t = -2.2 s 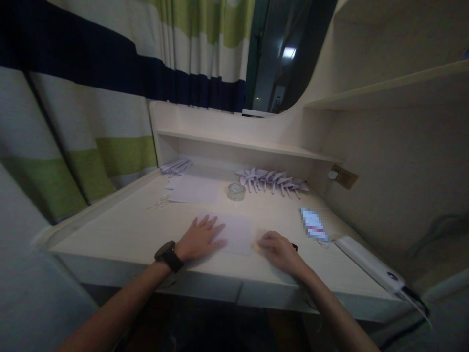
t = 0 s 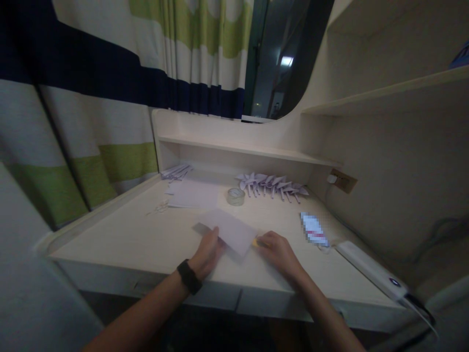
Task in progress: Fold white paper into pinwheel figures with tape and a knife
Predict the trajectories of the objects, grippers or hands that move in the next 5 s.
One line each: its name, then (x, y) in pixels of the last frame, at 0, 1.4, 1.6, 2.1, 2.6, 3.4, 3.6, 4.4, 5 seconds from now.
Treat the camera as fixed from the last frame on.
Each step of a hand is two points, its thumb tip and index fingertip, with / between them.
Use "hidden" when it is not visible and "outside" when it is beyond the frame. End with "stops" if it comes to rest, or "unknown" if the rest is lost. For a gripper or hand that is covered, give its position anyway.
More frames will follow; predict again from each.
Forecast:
white paper sheet: (231, 232) (236, 238) (234, 239) (234, 239) (234, 239) (235, 239) (233, 238) (233, 244) (230, 242)
yellow utility knife: (268, 246) (277, 253) (278, 256) (276, 257) (276, 257) (276, 255) (275, 252) (275, 249) (274, 247)
left hand: (220, 227)/(226, 225) (249, 247)/(249, 231) (250, 247)/(248, 230) unknown
right hand: (257, 246)/(255, 245) (263, 255)/(259, 251) (262, 254)/(257, 250) (259, 256)/(255, 254) (258, 257)/(256, 257) (261, 257)/(257, 255) (261, 253)/(257, 251) (259, 247)/(254, 245) (258, 245)/(253, 242)

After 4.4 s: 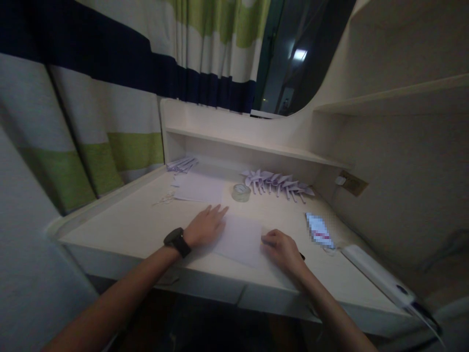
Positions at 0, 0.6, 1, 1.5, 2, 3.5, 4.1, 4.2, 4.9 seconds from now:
white paper sheet: (238, 240) (235, 238) (238, 235) (244, 228) (249, 222) (234, 242) (238, 247) (237, 248) (238, 239)
yellow utility knife: (281, 247) (279, 245) (280, 247) (284, 247) hidden (283, 247) (278, 250) (277, 251) (272, 254)
left hand: (225, 224)/(228, 209) (241, 231)/(243, 213) (244, 234)/(247, 211) (255, 206)/(255, 202) (259, 195)/(261, 194) (237, 222)/(241, 218) (247, 237)/(253, 231) (246, 239)/(254, 231) (252, 234)/(250, 220)
right hand: (264, 245)/(259, 242) (263, 243)/(258, 240) (265, 242)/(261, 239) (266, 243)/(257, 243) (271, 238)/(262, 237) (266, 255)/(264, 264) (269, 259)/(263, 260) (267, 261)/(264, 263) (269, 255)/(262, 247)

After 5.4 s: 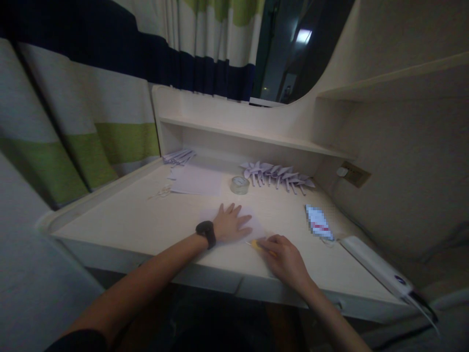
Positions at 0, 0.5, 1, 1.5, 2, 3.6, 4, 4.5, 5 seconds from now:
white paper sheet: (234, 233) (234, 233) (233, 232) (232, 237) (235, 230) (225, 213) (230, 201) (248, 196) (255, 213)
yellow utility knife: (267, 248) (262, 251) (258, 254) (255, 258) (279, 232) (290, 212) stops
left hand: (252, 231)/(252, 217) (252, 229)/(251, 216) (251, 229)/(250, 215) (250, 226)/(249, 214) (233, 247)/(235, 222) (214, 225)/(222, 220) (221, 190)/(220, 191) (207, 186)/(207, 190) (222, 188)/(221, 185)
right hand: (264, 250)/(257, 242) (259, 251)/(252, 245) (256, 254)/(247, 248) (253, 258)/(242, 255) (281, 236)/(275, 228) (265, 208)/(262, 205) (251, 194)/(251, 199) (260, 189)/(259, 195) (267, 189)/(269, 199)

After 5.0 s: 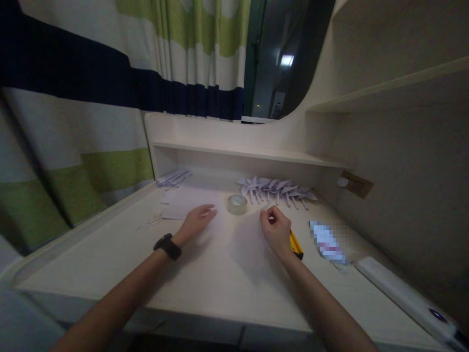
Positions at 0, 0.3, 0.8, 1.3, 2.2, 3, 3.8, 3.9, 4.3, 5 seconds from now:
white paper sheet: (253, 240) (252, 214) (246, 229) (252, 236) (252, 236) (249, 257) (251, 248) (251, 248) (249, 240) (245, 228)
left hand: (216, 212)/(215, 208) (248, 215)/(255, 213) (233, 208)/(238, 209) (226, 215)/(226, 218) (224, 211)/(223, 206) (247, 226)/(243, 230) (244, 226)/(249, 219) (244, 225)/(250, 218) (241, 220)/(246, 213) (238, 211)/(240, 204)
right hand: (264, 211)/(268, 221) (243, 228)/(243, 222) (260, 219)/(258, 224) (264, 224)/(259, 225) (265, 227)/(257, 218) (253, 226)/(251, 216) (254, 223)/(259, 214) (253, 221)/(259, 212) (248, 216)/(256, 206) (246, 208)/(247, 207)

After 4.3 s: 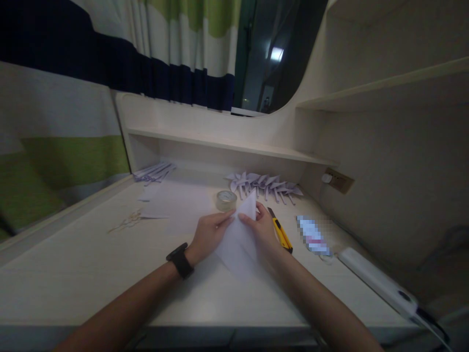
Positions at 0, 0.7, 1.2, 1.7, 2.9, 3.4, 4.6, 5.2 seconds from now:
white paper sheet: (240, 239) (237, 227) (232, 201) (232, 206) (236, 202) (237, 201) (237, 203) (237, 210)
left hand: (232, 218)/(237, 211) (229, 208)/(232, 201) (241, 176)/(242, 173) (241, 181)/(243, 175) (243, 184)/(246, 178) stops
right hand: (241, 214)/(248, 203) (238, 205)/(239, 204) (235, 189)/(236, 178) (245, 178)/(241, 180) (251, 172)/(251, 173) (252, 172)/(252, 172) (253, 173)/(252, 171) (248, 178)/(248, 184)

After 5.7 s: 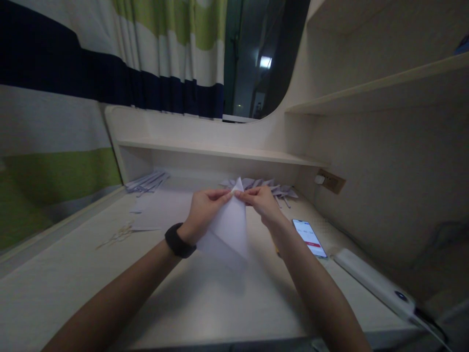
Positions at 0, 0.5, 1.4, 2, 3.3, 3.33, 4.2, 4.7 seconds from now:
white paper sheet: (228, 227) (225, 251) (226, 254) (224, 241) (208, 239) (208, 239) (218, 238) (225, 242)
left hand: (234, 195)/(234, 193) (227, 210)/(227, 210) (226, 218)/(223, 221) (220, 213)/(218, 217) (210, 205)/(205, 214) (209, 204)/(204, 214) (213, 207)/(210, 216) (221, 213)/(218, 222)
right hand: (234, 193)/(237, 202) (229, 211)/(232, 218) (227, 220)/(233, 229) (226, 221)/(233, 231) (219, 229)/(226, 240) (219, 230)/(227, 241) (239, 221)/(237, 223) (230, 229)/(229, 226)

